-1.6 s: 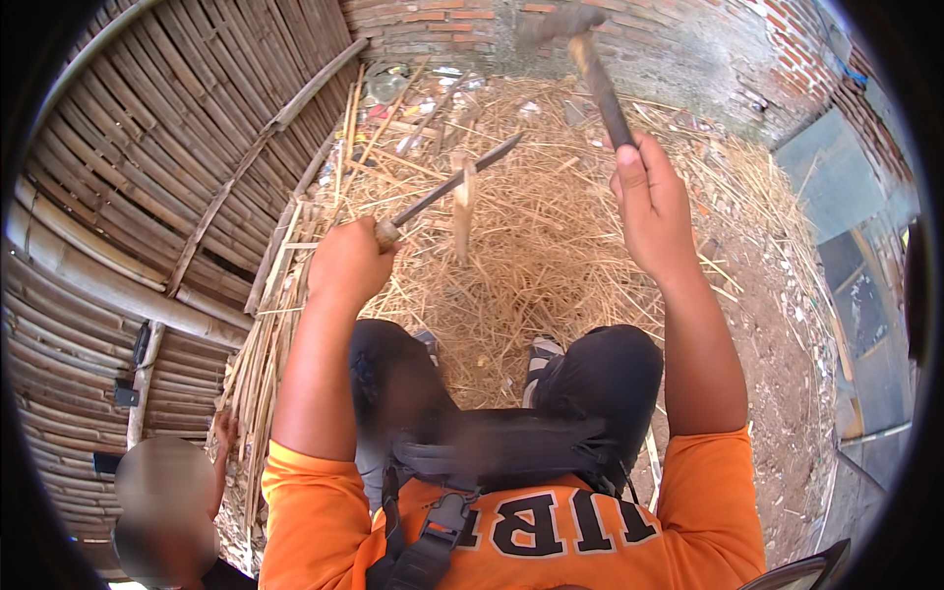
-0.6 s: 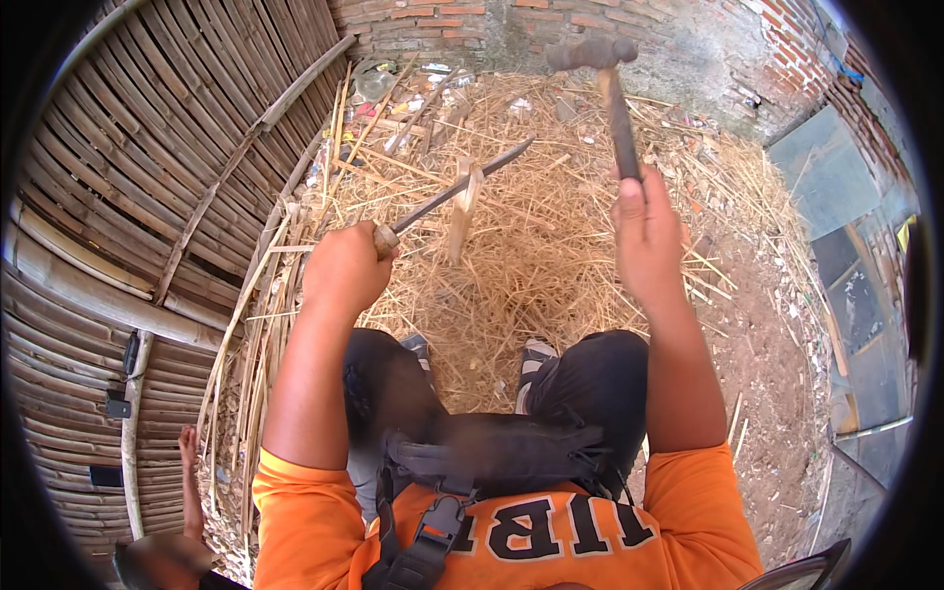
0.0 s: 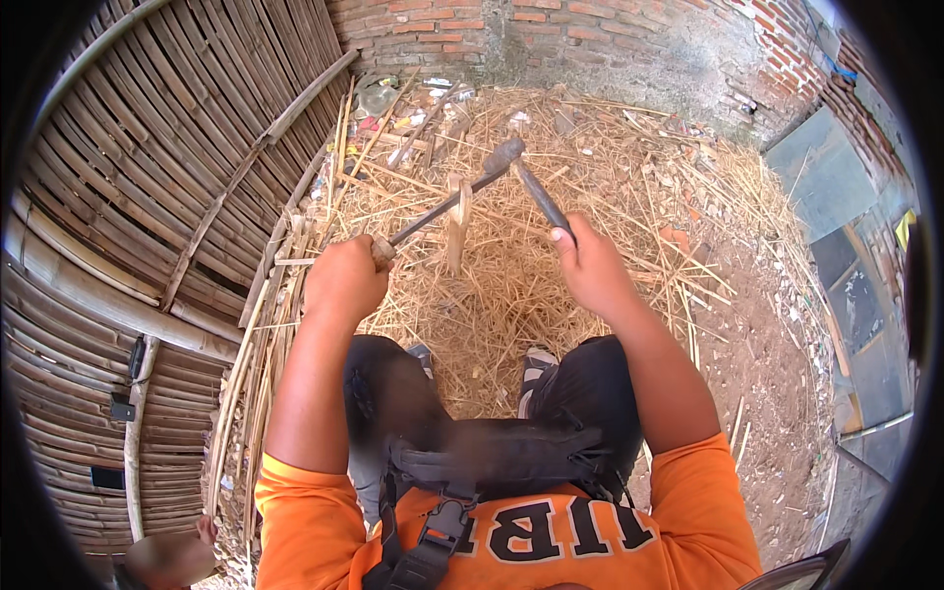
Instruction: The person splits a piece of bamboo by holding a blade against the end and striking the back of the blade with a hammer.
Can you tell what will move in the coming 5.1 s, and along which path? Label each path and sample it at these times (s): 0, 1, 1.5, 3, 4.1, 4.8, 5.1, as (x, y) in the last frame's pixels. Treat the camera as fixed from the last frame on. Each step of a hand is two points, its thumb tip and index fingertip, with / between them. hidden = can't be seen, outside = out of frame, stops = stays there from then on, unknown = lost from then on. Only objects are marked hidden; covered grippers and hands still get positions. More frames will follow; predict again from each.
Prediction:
hammer with dark handle: (531, 184) (530, 190) (515, 184) (539, 193) (556, 141) (514, 194) (587, 128)
right hand: (563, 221)/(562, 220) (556, 233)/(558, 243) (540, 231)/(547, 240) (555, 233)/(558, 244) (560, 198)/(554, 214) (535, 221)/(539, 231) (564, 170)/(559, 184)

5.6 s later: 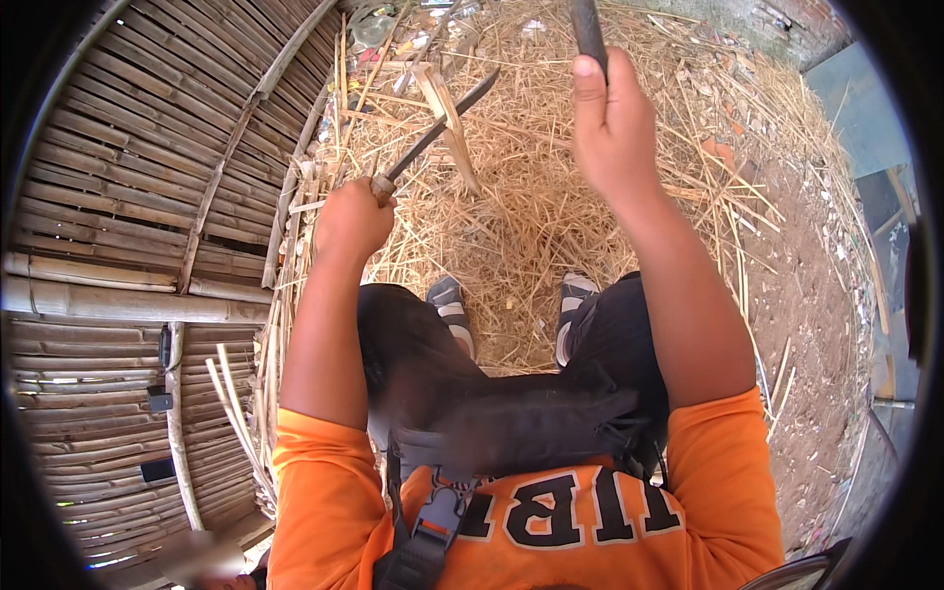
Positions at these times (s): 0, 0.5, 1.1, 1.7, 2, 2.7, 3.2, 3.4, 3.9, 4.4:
hammer with dark handle: (587, 27) (560, 34) (510, 98) (540, 51) (507, 119) (540, 68) (523, 83) (508, 122) (516, 117) (503, 104)
machete blade with wooden handle: (429, 136) (437, 126) (433, 139) (442, 140) (451, 146) (442, 141) (437, 137) (432, 142) (429, 141) (439, 146)
bamboo piece: (450, 130) (452, 118) (443, 122) (454, 119) (466, 119) (453, 117) (444, 116) (439, 120) (430, 120) (443, 122)
left hand: (390, 203)/(372, 201) (396, 189)/(378, 190) (395, 198)/(378, 197) (404, 197)/(390, 197) (413, 201)/(396, 194) (406, 198)/(389, 196) (405, 196)/(386, 196) (402, 198)/(383, 198) (401, 200)/(382, 199) (415, 201)/(388, 201)
right hand: (563, 80)/(565, 101) (551, 85)/(554, 101) (535, 129)/(545, 142) (539, 107)/(545, 115) (527, 147)/(537, 158) (538, 122)/(545, 134) (528, 128)/(539, 140) (524, 145)/(538, 157) (532, 140)/(542, 156) (522, 133)/(529, 146)

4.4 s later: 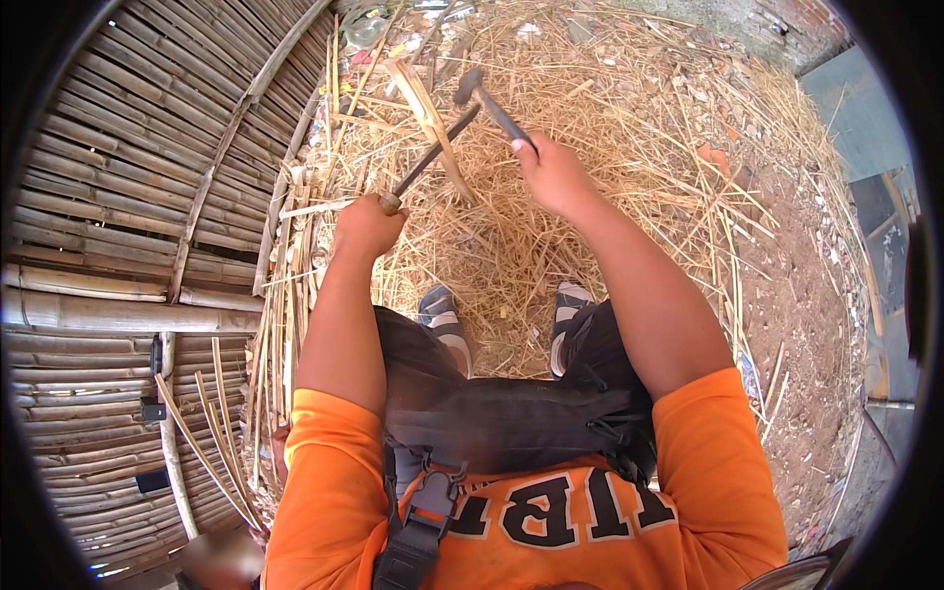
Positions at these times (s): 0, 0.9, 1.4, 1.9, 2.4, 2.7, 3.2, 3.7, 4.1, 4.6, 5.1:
hammer with dark handle: (497, 112) (491, 139) (504, 129) (501, 105) (507, 73) (501, 127) (506, 159) (497, 117) (497, 130) (497, 129) (497, 117)
bamboo piece: (435, 130) (454, 129) (454, 126) (440, 129) (441, 123) (440, 120) (415, 116) (434, 117) stops
right hand: (517, 143)/(524, 155) (515, 163)/(526, 172) (522, 157)/(530, 169) (521, 144)/(526, 155) (523, 122)/(528, 136) (519, 150)/(530, 160) (524, 165)/(537, 177) (513, 141)/(526, 153) (514, 146)/(526, 154) (514, 150)/(525, 159) (519, 143)/(531, 152)

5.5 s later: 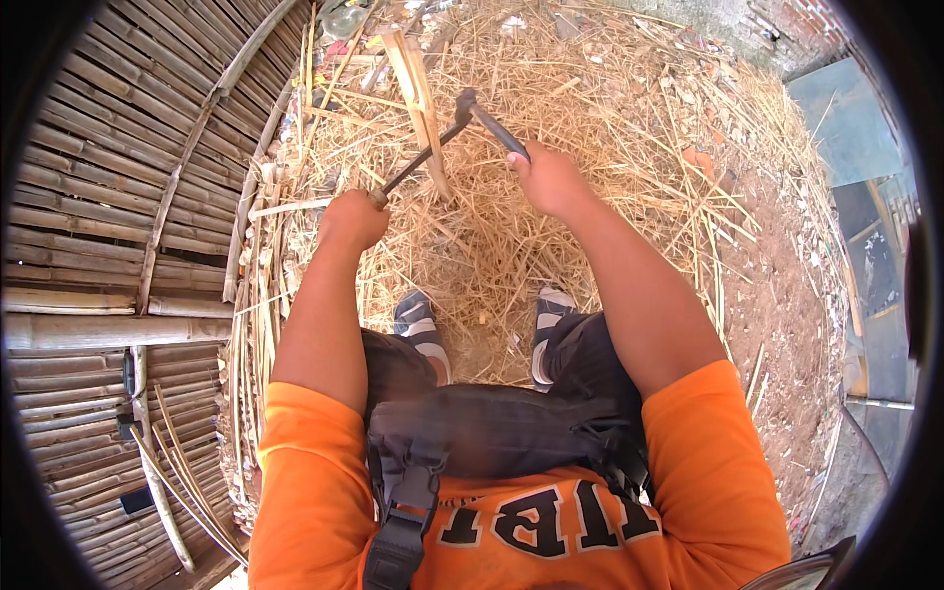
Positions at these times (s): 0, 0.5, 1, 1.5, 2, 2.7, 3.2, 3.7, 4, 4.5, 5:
hammer with dark handle: (493, 125) (496, 130) (491, 121) (490, 99) (480, 101) (502, 25) (477, 63) (490, 66) (486, 137) (473, 136) (484, 145)
bamboo piece: (422, 114) (416, 111) (404, 111) (422, 108) (422, 113) (423, 105) (415, 104) (419, 105) (408, 107) (416, 107) (403, 104)
left hand: (387, 212)/(368, 211) (387, 214)/(368, 211) (385, 214)/(366, 213) (393, 213)/(374, 212) (393, 219)/(377, 216) (395, 212)/(380, 212) (393, 215)/(380, 214) (399, 217)/(384, 217) (397, 220)/(389, 216) (400, 220)/(385, 219) (395, 221)/(381, 216)
right hand: (510, 146)/(522, 159) (511, 152)/(521, 168) (509, 146)/(518, 159) (507, 132)/(512, 150) (502, 134)/(508, 150) (515, 78)/(519, 98) (495, 120)/(502, 133) (497, 123)/(503, 135) (509, 158)/(517, 171) (494, 160)/(501, 173) (501, 164)/(510, 180)

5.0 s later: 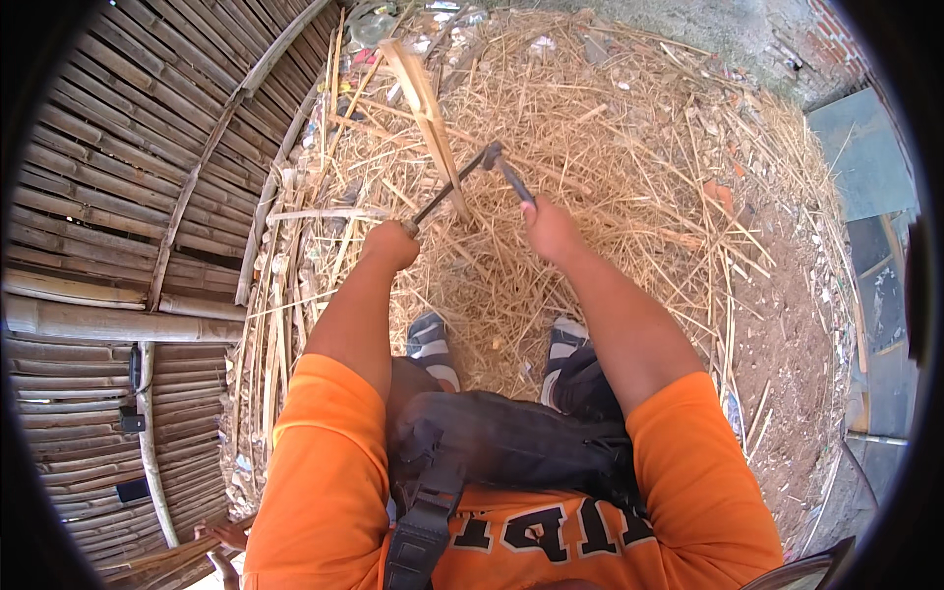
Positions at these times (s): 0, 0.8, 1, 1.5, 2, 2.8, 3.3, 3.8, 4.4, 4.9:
hammer with dark handle: (509, 174) (517, 96) (496, 179) (500, 179) (501, 188) (509, 129) (497, 133) (492, 111) (525, 97) (519, 102)
machete blade with wooden handle: (445, 190) (448, 189) (445, 197) (449, 201) (449, 211) (440, 197) (441, 200) (450, 199) stops
bamboo piece: (429, 125) (445, 123) (441, 123) (458, 120) (472, 133) (414, 127) (417, 128) (435, 124) (435, 124) (443, 123)
left hand: (415, 244)/(401, 238) (422, 236)/(409, 237) (420, 240)/(410, 238) (424, 244)/(412, 241) (429, 243)/(413, 244) (418, 246)/(401, 245) (418, 248)/(403, 246) (423, 249)/(410, 246) (430, 251)/(413, 249) (437, 252)/(416, 251)
right hand: (525, 195)/(533, 211) (522, 142)/(521, 155) (512, 201)/(522, 215) (515, 199)/(525, 212) (516, 201)/(526, 212) (524, 165)/(526, 180) (513, 176)/(518, 186) (506, 159)/(510, 171) (527, 149)/(528, 156) (521, 158)/(524, 164)

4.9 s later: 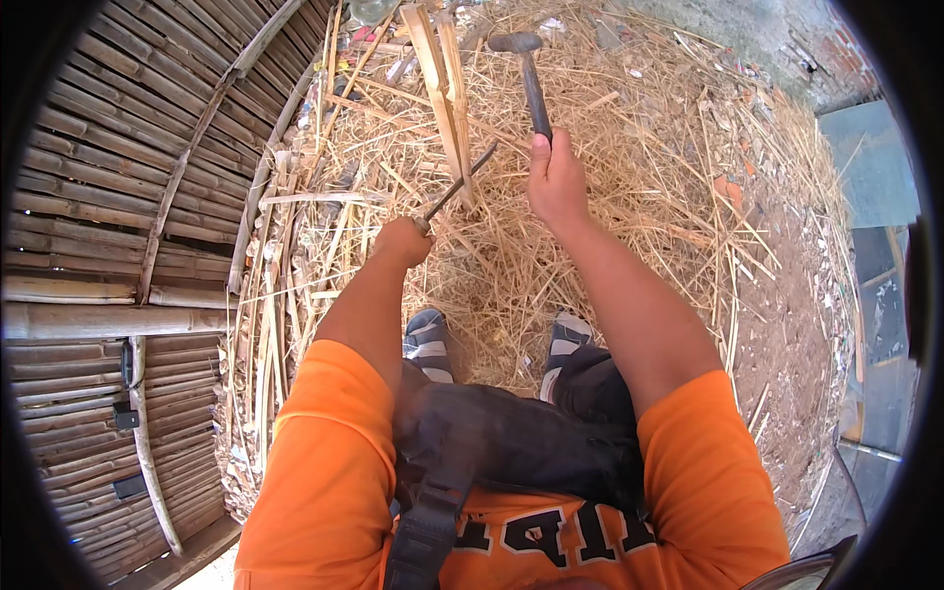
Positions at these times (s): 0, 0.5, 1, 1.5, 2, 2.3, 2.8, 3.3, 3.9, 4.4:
hammer with dark handle: (533, 86) (524, 106) (529, 108) (534, 126) (541, 105) (513, 132) (516, 120) (505, 153) (528, 131) (543, 89)
machete blade with wooden handle: (456, 186) (454, 190) (452, 190) (460, 185) (458, 187) (456, 194) (455, 198) (452, 208) (449, 198) (308, 195)
bamboo piece: (447, 103) (456, 105) (435, 107) (464, 99) (452, 98) (442, 103) (437, 108) (422, 130) (402, 89) (218, 116)
left hand: (436, 241)/(415, 238) (431, 240)/(418, 238) (430, 242)/(418, 239) (440, 236)/(425, 235) (440, 240)/(427, 237) (435, 242)/(422, 238) (438, 247)/(426, 242) (438, 254)/(424, 248) (429, 245)/(415, 237) (288, 263)/(266, 256)
right hand: (532, 146)/(535, 152) (528, 166)/(534, 177) (526, 169)/(531, 177) (532, 176)/(538, 183) (532, 163)/(537, 171) (521, 171)/(528, 180) (523, 166)/(527, 175) (520, 189)/(528, 197) (540, 163)/(544, 180) (561, 138)/(554, 167)

